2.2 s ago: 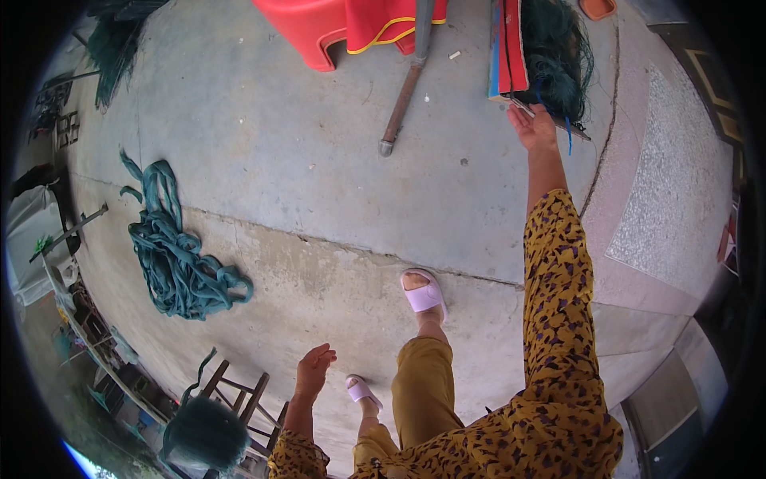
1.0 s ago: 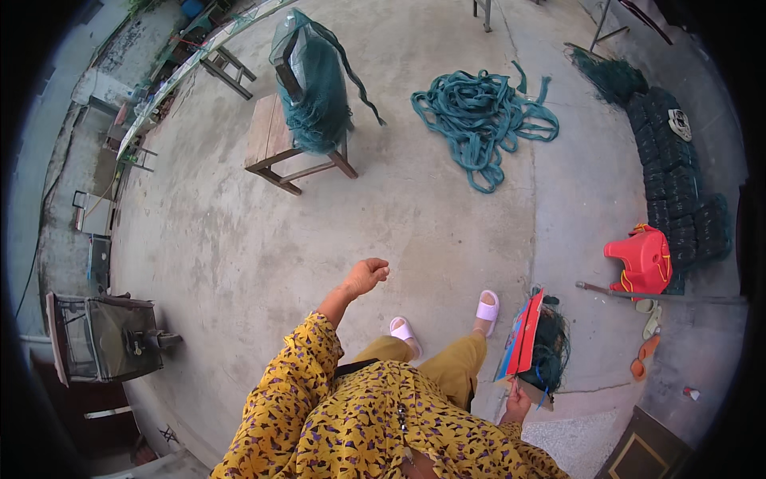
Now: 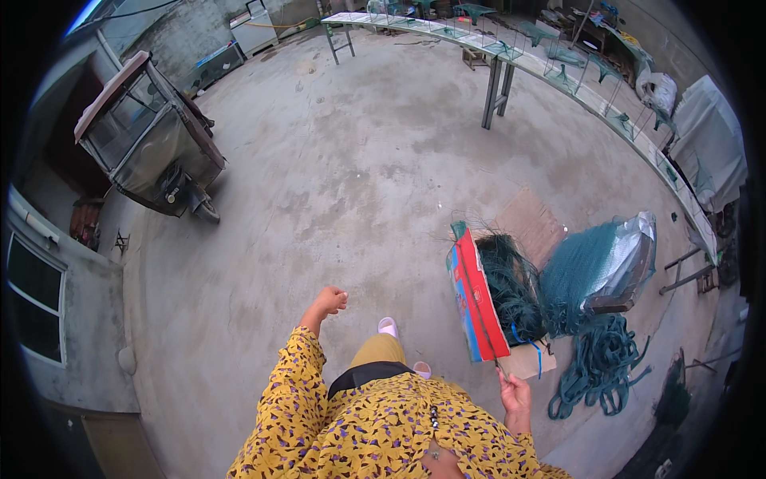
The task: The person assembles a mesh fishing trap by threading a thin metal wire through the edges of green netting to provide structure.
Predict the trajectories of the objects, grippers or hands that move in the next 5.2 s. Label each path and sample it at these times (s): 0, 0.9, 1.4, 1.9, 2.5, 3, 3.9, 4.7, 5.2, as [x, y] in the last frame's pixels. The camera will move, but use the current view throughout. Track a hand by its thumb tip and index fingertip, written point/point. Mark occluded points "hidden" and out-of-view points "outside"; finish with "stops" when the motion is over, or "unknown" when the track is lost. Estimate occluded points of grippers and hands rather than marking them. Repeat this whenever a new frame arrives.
red cardboard box of green twine: [500, 297] [532, 241] [544, 209] hidden hidden hidden hidden hidden hidden
left hand: [347, 293]/[347, 295] [371, 157]/[368, 163] [394, 107]/[392, 111] [374, 83]/[372, 89] [361, 57]/[360, 62] [350, 44]/[350, 48] [354, 22]/[354, 25] [365, 15]/[363, 15] [370, 13]/[368, 14]
right hand: [511, 376]/[511, 364] [490, 264]/[490, 265] [492, 197]/[493, 203] [477, 109]/[479, 113] [441, 65]/[443, 68] [383, 11]/[383, 13] [375, 12]/[375, 14] stops

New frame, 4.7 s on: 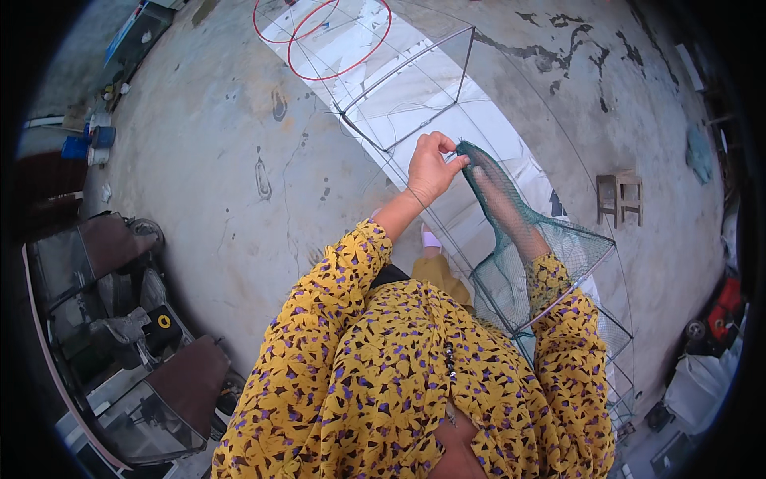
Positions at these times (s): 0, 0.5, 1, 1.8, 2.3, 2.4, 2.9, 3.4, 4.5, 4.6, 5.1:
green mesh funnel net: [509, 216] [515, 206] [519, 217] [524, 261] [527, 292] [521, 317] [521, 274] [521, 269] stops
left hand: [459, 159]/[450, 146] [486, 158]/[476, 149] [498, 173]/[493, 166] [496, 212]/[491, 211] [493, 247]/[500, 235] [494, 277]/[504, 268] [497, 233]/[499, 214] [502, 245]/[505, 228] [475, 216]/[480, 211] [475, 221]/[482, 213] [500, 227]/[498, 213]
right hand: [475, 170]/[469, 151] [494, 175]/[491, 159] [498, 179]/[501, 159] [585, 349]/[583, 336] [503, 246]/[504, 236] [499, 273]/[502, 266] [511, 231]/[515, 223] [509, 230]/[513, 218] [513, 231]/[520, 223] [512, 231]/[517, 222] [509, 223]/[506, 210]

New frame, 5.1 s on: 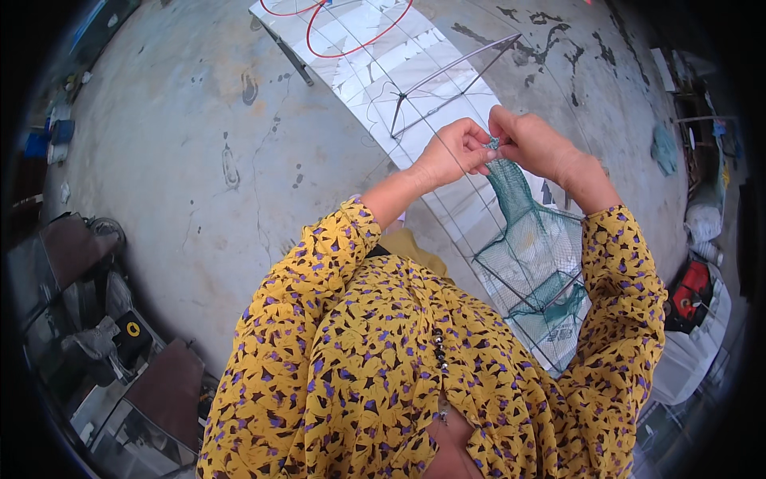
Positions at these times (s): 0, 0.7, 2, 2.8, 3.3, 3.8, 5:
green mesh funnel net: [515, 198] [511, 219] [529, 204] [526, 210] [521, 211] [522, 214] [529, 205]
thin dark threading cord: [425, 92] [393, 85] [518, 191] [505, 156] [503, 158] [506, 158] [480, 117]
left hand: [494, 157]/[490, 146] [498, 148]/[496, 151] [503, 141]/[499, 144] [502, 146]/[502, 151] [506, 151]/[504, 155] [507, 150]/[508, 156] [482, 115]/[474, 107]
right hand: [503, 153]/[500, 139] [395, 81]/[411, 69] [550, 235]/[558, 250] [518, 163]/[521, 166] [519, 165]/[521, 162] [520, 166]/[522, 162] [488, 127]/[491, 125]

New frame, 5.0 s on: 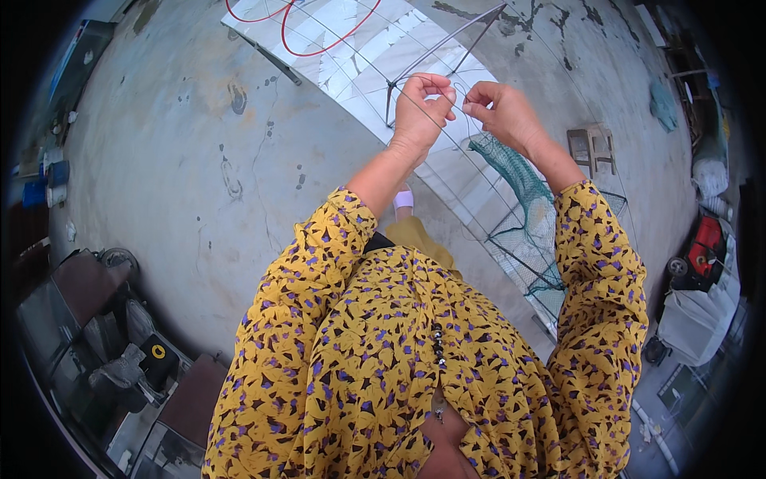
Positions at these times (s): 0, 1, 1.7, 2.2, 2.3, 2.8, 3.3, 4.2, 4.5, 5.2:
green mesh funnel net: [521, 177] [515, 182] [520, 188] [511, 149] [507, 145] [503, 133] [520, 211] [503, 169] [510, 172] [511, 182]
thin dark threading cord: [460, 96] [454, 115] [495, 116] [492, 158] [489, 159] [465, 144] [477, 134] [535, 157] [555, 152] [488, 118]
left hand: [459, 94]/[451, 87] [464, 136]/[472, 134] [482, 148]/[477, 149] [479, 132]/[478, 137] [478, 131]/[476, 136] [467, 131]/[468, 129] [474, 129]/[470, 135] [450, 115]/[455, 119] [474, 146]/[466, 130] [471, 133]/[478, 137]
right hand: [468, 105]/[471, 103] [436, 54]/[426, 62] [537, 86]/[526, 91] [499, 179]/[498, 184] [492, 182]/[494, 181] [473, 162]/[480, 153] [485, 136]/[489, 131] [601, 186]/[610, 196] [648, 171]/[649, 184] [497, 140]/[495, 138]

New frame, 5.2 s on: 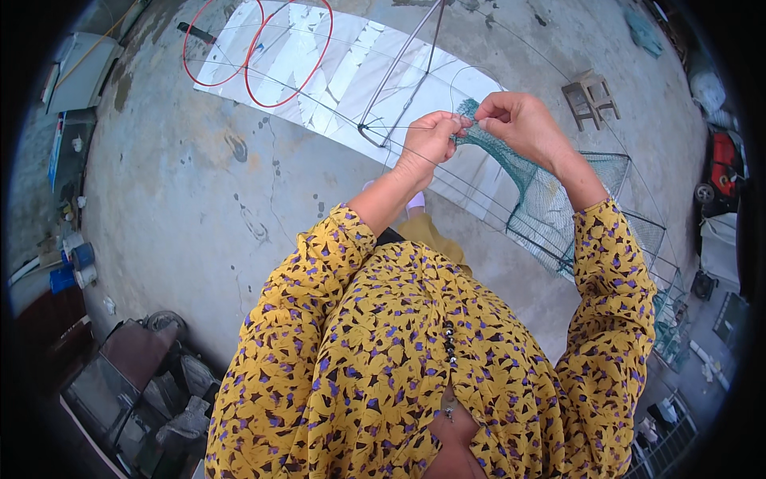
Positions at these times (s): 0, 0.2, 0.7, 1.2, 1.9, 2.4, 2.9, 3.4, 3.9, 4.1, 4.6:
green mesh funnel net: [515, 163] [514, 167] [514, 169] [514, 172] [512, 179] [510, 167] [509, 161] [513, 166] stops
thin dark threading cord: [469, 102] [468, 105] [470, 103] [469, 103] [464, 110] [462, 109] [474, 80] [462, 110] [464, 113] [464, 119] [465, 112]
right hand: [485, 122]/[484, 121] [487, 127]/[486, 122] [489, 130]/[490, 119] [488, 132]/[486, 121] [475, 131]/[477, 125] [473, 115]/[481, 117] [508, 20]/[482, 19] [468, 128]/[473, 125] [473, 125]/[482, 123] [471, 117]/[477, 115] [470, 113]/[479, 120]

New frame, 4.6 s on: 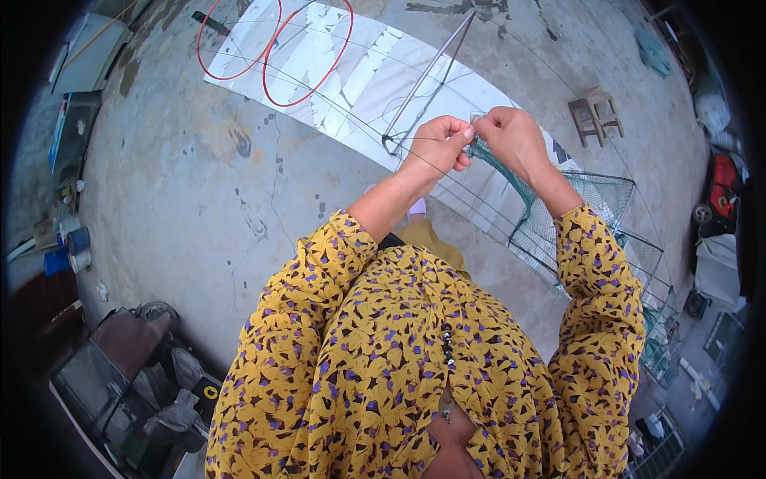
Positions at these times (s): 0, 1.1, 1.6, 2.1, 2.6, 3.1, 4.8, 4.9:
green mesh funnel net: [517, 182] [514, 179] [513, 176] [519, 176] [533, 195] stops
thin dark threading cord: [474, 122] [452, 138] [470, 112] [496, 91] [483, 166] [471, 115] [511, 48] [514, 51]
left hand: [473, 130]/[471, 135] [476, 145]/[475, 143] [476, 150]/[483, 147] [475, 150]/[482, 145] [466, 208]/[470, 170] [481, 18]/[490, 13] [479, 57]/[480, 49] [479, 56]/[480, 48]
right hand: [479, 124]/[488, 131] [433, 110]/[439, 115] [464, 38]/[461, 46] [524, 7]/[514, 13] [522, 104]/[530, 111] [477, 60]/[467, 64] [558, 60]/[545, 56] [563, 65]/[549, 61]

